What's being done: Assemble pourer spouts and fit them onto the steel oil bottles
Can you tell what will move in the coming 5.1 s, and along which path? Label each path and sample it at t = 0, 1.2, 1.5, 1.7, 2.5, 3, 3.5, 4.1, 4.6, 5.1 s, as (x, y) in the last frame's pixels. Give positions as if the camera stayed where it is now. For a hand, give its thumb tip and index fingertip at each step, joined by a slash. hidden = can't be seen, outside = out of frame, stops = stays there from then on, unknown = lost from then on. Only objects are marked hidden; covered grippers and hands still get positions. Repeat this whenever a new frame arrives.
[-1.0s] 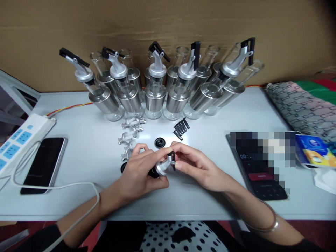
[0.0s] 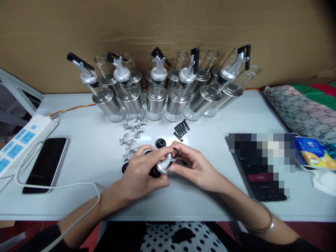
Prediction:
silver pourer spout with black lever: (165, 163) (238, 104) (219, 92) (239, 85) (259, 136) (216, 110) (220, 109) (203, 113) (193, 117) (191, 116)
steel and glass oil bottle: (226, 97) (226, 97) (226, 97) (219, 100) (182, 163) (176, 171) (177, 173) (175, 173) (171, 174) (169, 176)
left hand: (160, 167)/(178, 150) (163, 166)/(176, 154) (163, 164)/(176, 156) (164, 167)/(179, 162) (183, 189)/(174, 150) (175, 192)/(180, 164) (174, 194)/(182, 162) (172, 190)/(178, 163) (171, 180)/(176, 161) (166, 174)/(174, 169)
right hand: (168, 167)/(167, 160) (219, 102)/(219, 108) (211, 92)/(203, 95) (230, 82)/(230, 75) (215, 125)/(215, 133) (215, 117)/(231, 93) (219, 117)/(226, 113) (206, 123)/(204, 115) (184, 141)/(191, 116) (185, 140)/(185, 113)

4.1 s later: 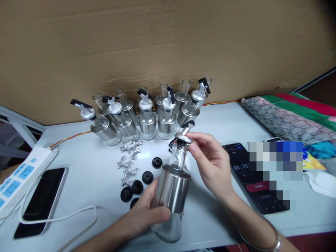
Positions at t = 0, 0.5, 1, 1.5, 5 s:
silver pourer spout with black lever: (183, 137) (175, 141) (173, 141) (177, 146) (223, 96)
steel and glass oil bottle: (172, 194) (167, 196) (165, 198) (165, 202) (207, 119)
left hand: (168, 213)/(175, 182) (166, 203)/(173, 180) (160, 196)/(171, 189) (160, 200)/(172, 192) (134, 158)/(136, 150)
right hand: (189, 144)/(186, 137) (173, 162)/(175, 139) (173, 161)/(170, 137) (178, 159)/(174, 143) (152, 186)/(144, 181)

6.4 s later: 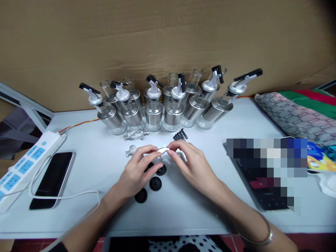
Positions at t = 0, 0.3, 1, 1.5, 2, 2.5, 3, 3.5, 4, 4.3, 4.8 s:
silver pourer spout body: (162, 151) (166, 153) (166, 156) (165, 156) (166, 156) (166, 155) (166, 156) (167, 157) (168, 158) stops
small black spout cap: hidden hidden hidden hidden hidden (173, 143) (173, 146) (173, 148) (174, 148) (175, 150) (176, 151)
left hand: (160, 163)/(162, 154) (162, 166)/(164, 155) (165, 169)/(168, 162) (164, 168)/(167, 160) (164, 169)/(168, 161) (164, 169)/(166, 159) (164, 168)/(166, 155) (165, 170)/(165, 159) (164, 170)/(164, 159) (166, 173)/(166, 161) (167, 173)/(168, 158)
right hand: (169, 150)/(168, 153) (173, 148)/(171, 149) (183, 159)/(183, 159) (181, 163)/(179, 163) (180, 154)/(176, 157) (179, 145)/(171, 146) (174, 147)/(172, 143) (173, 150)/(173, 147) (174, 143)/(162, 149) (174, 147)/(165, 151) (174, 148)/(166, 151)

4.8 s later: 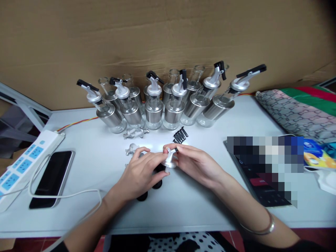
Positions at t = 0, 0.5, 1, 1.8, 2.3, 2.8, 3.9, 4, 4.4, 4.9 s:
silver pourer spout body: (170, 158) (175, 149) (176, 150) (175, 157) (174, 157) (173, 147) (169, 150) stops
black ribbed rubber stopper: hidden (162, 166) (164, 157) (166, 161) (165, 165) (163, 156) (162, 157) (162, 157) (161, 156) (162, 159)
small black spout cap: (176, 150) (183, 140) (185, 140) (183, 146) (182, 151) (185, 141) (179, 144) (179, 144) (178, 145) (175, 144)
left hand: (167, 171)/(168, 157) (163, 169)/(161, 164) (161, 161)/(162, 157) (163, 164)/(163, 162) (165, 167)/(165, 165) (160, 161)/(159, 156) (157, 163)/(167, 147) (157, 162)/(166, 147) (156, 159)/(164, 148) (157, 163)/(168, 147)
right hand: (175, 146)/(167, 149) (181, 138)/(175, 142) (183, 137)/(176, 143) (184, 145)/(173, 151) (185, 146)/(173, 151) (186, 137)/(178, 141) (178, 141)/(172, 143) (178, 141)/(173, 143) (178, 144)/(173, 145) (172, 146)/(172, 144)

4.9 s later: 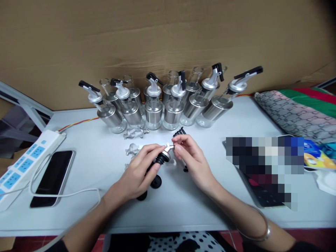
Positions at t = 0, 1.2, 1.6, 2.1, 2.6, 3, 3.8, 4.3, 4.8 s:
silver pourer spout body: (167, 151) (159, 154) (159, 156) (160, 159) (162, 151) (158, 154) (152, 161) (157, 160) (157, 160)
black ribbed rubber stopper: (162, 158) (160, 160) (160, 162) (161, 166) (162, 159) (154, 161) (153, 165) stops
small black spout cap: (174, 144) hidden hidden hidden hidden hidden (156, 152) hidden hidden
black plastic spout lever: hidden hidden hidden hidden hidden hidden (171, 148) (164, 149) (164, 149)
left hand: (156, 163)/(168, 146) (157, 163)/(154, 166) (157, 165)/(151, 170) (156, 168)/(150, 174) (157, 162)/(161, 152) (155, 164)/(160, 155) (147, 169)/(156, 150) (154, 170)/(160, 145) (154, 169)/(162, 145)
right hand: (172, 146)/(172, 144) (163, 166)/(160, 153) (163, 170)/(161, 159) (164, 173)/(164, 164) (164, 164)/(168, 156) (165, 158)/(163, 155) (176, 150)/(175, 152) (167, 153)/(172, 156) (166, 153)/(172, 157)

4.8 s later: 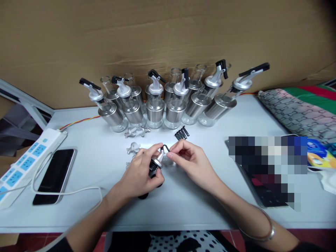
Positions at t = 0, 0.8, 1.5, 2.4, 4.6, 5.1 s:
silver pourer spout body: (159, 159) (159, 159) (161, 162) (163, 168) (324, 106) outside
black ribbed rubber stopper: (154, 166) (154, 166) (155, 168) (154, 173) hidden hidden
black plastic spout lever: (165, 148) (165, 150) (167, 153) (170, 159) hidden hidden
left hand: (156, 168)/(163, 144) (156, 166)/(166, 144) (156, 165)/(168, 151) (158, 173)/(171, 152) unknown
right hand: (168, 153)/(173, 156) (165, 156)/(170, 157) (163, 160)/(166, 161) (168, 172)/(173, 163) (281, 103)/(276, 104) (231, 76)/(222, 71)

